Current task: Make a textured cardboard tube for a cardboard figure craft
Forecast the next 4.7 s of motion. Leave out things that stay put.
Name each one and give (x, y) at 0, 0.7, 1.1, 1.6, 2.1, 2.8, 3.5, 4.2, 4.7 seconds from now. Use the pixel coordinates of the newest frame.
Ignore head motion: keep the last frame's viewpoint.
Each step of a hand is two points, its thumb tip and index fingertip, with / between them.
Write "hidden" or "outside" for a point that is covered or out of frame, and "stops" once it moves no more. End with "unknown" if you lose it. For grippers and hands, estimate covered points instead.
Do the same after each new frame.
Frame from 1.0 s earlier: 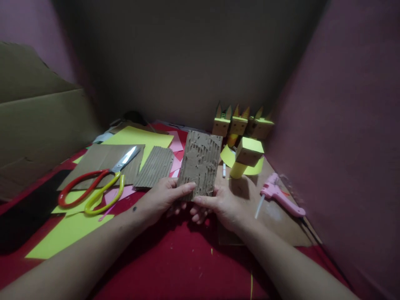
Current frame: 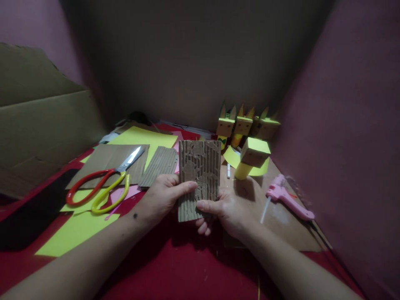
peeled corrugated cardboard rectangle: (199, 179) (198, 198) (198, 214) (201, 214) (200, 199) (187, 184) (204, 172) (203, 163) (202, 162)
left hand: (200, 184)/(196, 194) (200, 186)/(197, 190) (204, 190)/(200, 194) (195, 177)/(192, 183) (196, 179)/(185, 195) (187, 168)/(183, 173) (202, 197)/(202, 177) (204, 188)/(203, 181) (201, 185)/(201, 189)
right hand: (195, 202)/(194, 206) (199, 196)/(197, 201) (202, 191)/(200, 197) (199, 198)/(197, 193) (197, 201)/(194, 188) (211, 247)/(192, 182) (205, 199)/(208, 180) (210, 182)/(208, 183) (205, 187)/(204, 184)

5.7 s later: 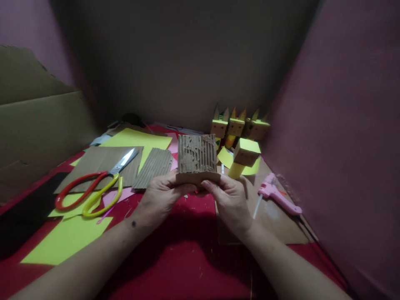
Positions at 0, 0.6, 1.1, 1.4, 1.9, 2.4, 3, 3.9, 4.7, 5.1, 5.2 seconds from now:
peeled corrugated cardboard rectangle: (198, 162) (198, 165) (196, 171) (195, 168) (196, 171) (200, 170) (197, 170) (202, 170) (196, 167) stops
left hand: (197, 186)/(199, 184) (195, 185)/(197, 186) (194, 187)/(194, 191) (194, 187)/(196, 188) (193, 184)/(193, 192) (194, 185)/(197, 191) (194, 183)/(194, 187) (194, 181)/(196, 188) (200, 185)/(199, 186) (195, 181)/(192, 184) (200, 187)/(198, 188)
right hand: (203, 183)/(198, 182) (203, 185)/(201, 182) (201, 191)/(199, 196) (205, 183)/(201, 184) (198, 191)/(195, 188) (199, 187)/(200, 188) (201, 181)/(199, 184) (201, 184)/(200, 180) (204, 178)/(201, 180) (200, 181)/(196, 185) (204, 177)/(199, 183)

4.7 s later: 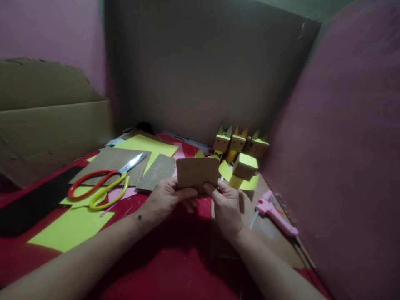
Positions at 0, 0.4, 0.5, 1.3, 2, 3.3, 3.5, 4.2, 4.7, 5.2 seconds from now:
peeled corrugated cardboard rectangle: (198, 173) (194, 172) (195, 173) (199, 170) (198, 168) (204, 170) (202, 168) (200, 165) (200, 165) (205, 165)
right hand: (204, 184)/(201, 186) (200, 186)/(196, 189) (204, 183)/(199, 188) (197, 189)/(196, 189) (201, 185)/(197, 185) (199, 187)/(198, 186) (197, 191)/(196, 190) (202, 186)/(198, 184) stops

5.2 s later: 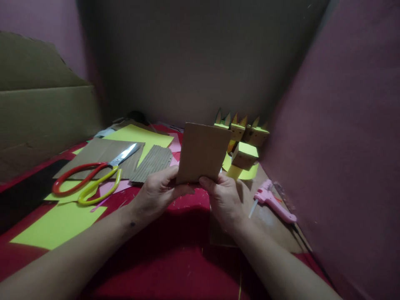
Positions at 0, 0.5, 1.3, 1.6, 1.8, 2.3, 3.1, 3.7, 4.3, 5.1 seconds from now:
peeled corrugated cardboard rectangle: (202, 155) (201, 156) (194, 180) (189, 190) (191, 193) (198, 182) (195, 230) (193, 237) (191, 227) (198, 202)
left hand: (193, 187)/(194, 183) (190, 182)/(190, 187) (188, 198)/(193, 201) (186, 202)/(195, 197) (187, 206)/(197, 196) (192, 198)/(192, 205) (192, 193)/(190, 190) (189, 194)/(189, 201) (187, 187)/(188, 192) (122, 156)/(115, 147)
right hand: (199, 180)/(197, 172) (191, 183)/(192, 183) (198, 199)/(191, 197) (197, 198)/(190, 196) (196, 198)/(192, 191) (197, 193)/(196, 202) (197, 209)/(193, 192) (197, 187)/(194, 189) (199, 182)/(198, 189) (200, 194)/(197, 189)

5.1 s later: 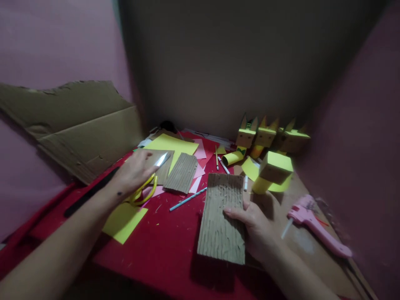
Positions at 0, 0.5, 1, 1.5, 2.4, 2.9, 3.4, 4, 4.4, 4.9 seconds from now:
peeled corrugated cardboard rectangle: (223, 217) (201, 178) (184, 170) (212, 184) (218, 197) (222, 194) (231, 188) (210, 195) (209, 194) (217, 189)
corrugated cardboard piece with a clipped corner: (182, 172) (182, 172) hidden hidden (202, 201) (206, 199) (213, 217) stops
scissors with red and yellow handles: (150, 177) (146, 176) (140, 173) (111, 160) (118, 170) stops
flat brown cardboard sheet: (159, 165) (149, 167) (145, 164) (117, 153) (134, 163) stops
large yellow paper sheet: (174, 147) (174, 147) (174, 147) (174, 147) (170, 152) (172, 152) (192, 166) (192, 170) stops
left hand: (158, 165)/(153, 157) (147, 171)/(133, 156) (141, 168)/(131, 153) (117, 151)/(106, 142) (189, 172)/(187, 166) (183, 171)/(182, 168) (209, 172)/(206, 179) (178, 168)/(173, 160) (173, 160)/(169, 157) (176, 164)/(171, 162)
right hand: (225, 210)/(222, 202) (204, 176)/(203, 171) (185, 161)/(185, 162) (212, 180)/(213, 176) (222, 191)/(218, 186) (224, 188)/(222, 186) (234, 184)/(236, 181) (212, 191)/(211, 190) (211, 190)/(210, 190) (221, 183)/(221, 180)

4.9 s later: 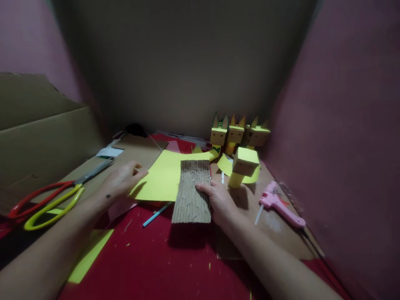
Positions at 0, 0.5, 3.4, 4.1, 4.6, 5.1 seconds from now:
peeled corrugated cardboard rectangle: (194, 192) (207, 173) (195, 198) (196, 194) (197, 195) (200, 192)
large yellow paper sheet: (168, 175) hidden (162, 179) (165, 182) (162, 177) (159, 172)
right hand: (196, 185)/(197, 181) (208, 173)/(206, 170) (196, 191)/(197, 186) (197, 188)/(199, 184) (197, 187)/(198, 183) (204, 186)/(206, 180)

